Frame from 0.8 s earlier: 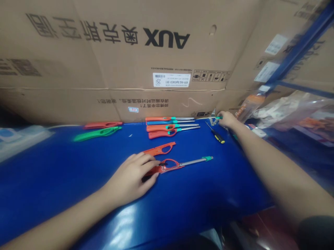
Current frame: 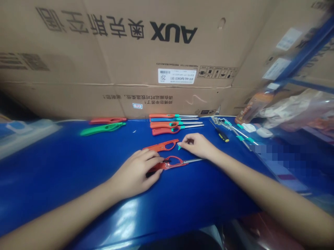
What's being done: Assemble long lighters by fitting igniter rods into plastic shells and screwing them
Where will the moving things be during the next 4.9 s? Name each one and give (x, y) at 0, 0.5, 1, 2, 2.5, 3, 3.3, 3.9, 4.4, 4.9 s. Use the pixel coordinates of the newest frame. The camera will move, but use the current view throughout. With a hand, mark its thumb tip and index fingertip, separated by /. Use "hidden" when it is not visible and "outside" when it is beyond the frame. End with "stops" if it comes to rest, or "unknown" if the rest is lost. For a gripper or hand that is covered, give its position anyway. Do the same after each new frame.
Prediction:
orange lighter body with metal rod: (174, 162) (174, 162) (173, 166) (170, 170) (170, 169) (172, 169) (172, 168) (176, 166) stops
small green plastic trigger: (180, 147) (179, 145) (176, 164) (172, 167) (172, 167) (174, 168) (173, 169) (173, 167) stops
left hand: (160, 169)/(166, 164) (162, 170)/(169, 164) (162, 173)/(170, 167) (162, 176)/(168, 169) (163, 175)/(173, 163) (165, 177)/(172, 169) (164, 175)/(174, 168) (162, 174)/(173, 170) (163, 172)/(171, 164) (162, 172)/(170, 163)
right hand: (179, 143)/(184, 146) (184, 150)/(186, 151) (184, 163)/(185, 168) (183, 169)/(182, 173) (184, 170)/(182, 172) (182, 169)/(180, 170) (181, 168)/(180, 172) (197, 136)/(193, 135) (226, 129)/(223, 123) (225, 126)/(226, 125)

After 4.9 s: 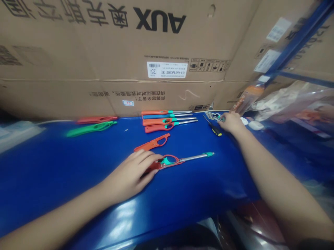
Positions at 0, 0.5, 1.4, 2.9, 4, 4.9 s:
orange lighter body with metal rod: (170, 162) (165, 172) stops
small clear gas tank: hidden (180, 125) (152, 153) (155, 162) (158, 168) (160, 168)
left hand: (155, 170)/(163, 161) (158, 165)/(160, 148) (153, 155)/(160, 152) (157, 160)/(159, 163) (163, 165)/(164, 171) (164, 167)/(163, 174)
right hand: (218, 121)/(219, 120) (187, 130)/(187, 129) (169, 167)/(168, 169) (165, 162)/(168, 163) (166, 167)/(168, 169) (166, 167)/(167, 170)

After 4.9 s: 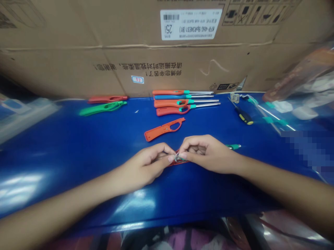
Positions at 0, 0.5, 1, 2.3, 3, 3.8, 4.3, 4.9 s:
small clear gas tank: (172, 157) (173, 157) (173, 158) (172, 157) (173, 157) (171, 155) (166, 152) (162, 159)
left hand: (177, 156)/(175, 163) (178, 157)/(175, 164) (179, 158)/(175, 165) (177, 155)/(173, 162) (178, 155)/(172, 163) (178, 154)/(173, 160) (175, 157)/(175, 155) (166, 162)/(168, 161)
right hand: (179, 156)/(181, 159) (180, 156)/(180, 159) (178, 157)/(179, 160) (179, 156)/(181, 160) (178, 154)/(180, 157) (180, 152)/(182, 158) (180, 151)/(181, 156) (184, 162)/(175, 151)

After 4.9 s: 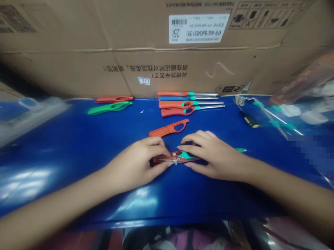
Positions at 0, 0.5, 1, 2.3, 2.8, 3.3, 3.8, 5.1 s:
orange lighter body with metal rod: (181, 158) (181, 156) (181, 156) (178, 155) (183, 154) stops
orange plastic shell cover: (169, 128) (169, 128) (169, 128) (169, 128) (169, 128) (169, 128) (169, 128) (178, 146)
small clear gas tank: (167, 159) (168, 157) (170, 157) (170, 156) (176, 154) (173, 152) (171, 153) hidden
left hand: (171, 162)/(172, 161) (171, 161)/(174, 159) (170, 159)/(174, 159) (165, 158)/(171, 159) (169, 163)/(181, 157) (170, 166)/(186, 157) (166, 149)/(174, 143) (169, 155)/(172, 144)
right hand: (188, 163)/(179, 152) (189, 161)/(182, 153) (189, 160)/(182, 151) (194, 166)/(177, 157) (196, 155)/(185, 151) (201, 154)/(194, 154) (206, 133)/(199, 133) (189, 153)/(186, 140)

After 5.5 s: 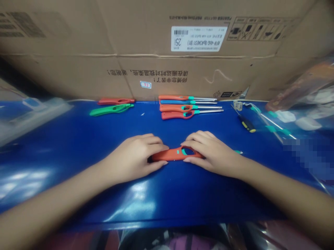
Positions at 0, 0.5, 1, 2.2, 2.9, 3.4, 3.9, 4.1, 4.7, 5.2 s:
orange lighter body with metal rod: (180, 158) (178, 157) (180, 154) (181, 159) (180, 153) (174, 134) (179, 140) (180, 143) (179, 149) (182, 144)
orange plastic shell cover: (175, 153) (175, 154) (176, 151) (177, 155) (176, 151) (169, 134) (174, 138) (175, 142) (173, 147) (176, 143)
small green plastic trigger: (184, 152) (185, 152) hidden hidden hidden hidden (177, 139) (179, 142) (178, 151) (179, 144)
left hand: (165, 161)/(168, 155) (165, 161)/(168, 154) (170, 158)/(173, 153) (177, 165)/(185, 155) (170, 159)/(178, 152) (163, 143)/(168, 134) (165, 147)/(171, 135) (166, 150)/(173, 139) (171, 157)/(167, 161) (171, 152)/(176, 137)
right hand: (185, 162)/(181, 149) (186, 162)/(181, 150) (190, 156)/(185, 151) (190, 162)/(182, 152) (195, 153)/(193, 153) (208, 133)/(205, 121) (199, 138)/(194, 137) (194, 144)/(190, 141) (199, 148)/(194, 149) (199, 140)/(195, 138)

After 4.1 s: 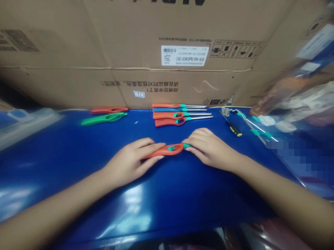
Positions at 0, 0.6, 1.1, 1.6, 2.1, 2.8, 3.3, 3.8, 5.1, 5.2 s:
orange lighter body with metal rod: (173, 150) (172, 156) (175, 151) (178, 146) (177, 147) (168, 155) (167, 156) (169, 155) (187, 159) (187, 159)
orange plastic shell cover: (168, 149) (166, 155) (169, 150) (171, 145) (169, 147) (164, 154) (163, 154) (165, 154) (181, 160) (181, 160)
small green plastic trigger: (172, 149) (171, 158) (172, 151) (179, 146) (178, 147) hidden hidden hidden (192, 158) (192, 158)
black and yellow screwdriver: (234, 128) (234, 128) (234, 128) (234, 128) (232, 124) (159, 137) (152, 135) (153, 135) (189, 131) (189, 130)
tiny silver screw: (136, 122) (136, 122) (136, 122) (136, 122) (136, 122) (136, 122) (135, 123) (135, 123) (162, 152) (161, 152)
left hand: (159, 158)/(166, 146) (164, 164)/(161, 169) (164, 159)/(169, 144) (160, 153)/(162, 143) (156, 153)/(161, 141) (161, 161)/(164, 152) (160, 162)/(164, 153) (160, 161)/(165, 152) (165, 158)/(168, 151) (164, 156)/(167, 154)
right hand: (186, 150)/(183, 147) (190, 154)/(186, 155) (190, 146)/(188, 145) (193, 144)/(193, 142) (224, 128)/(233, 126) (164, 141)/(167, 141) (157, 139)/(160, 139) (156, 139)/(159, 139) (198, 118)/(194, 127) (196, 119)/(193, 126)

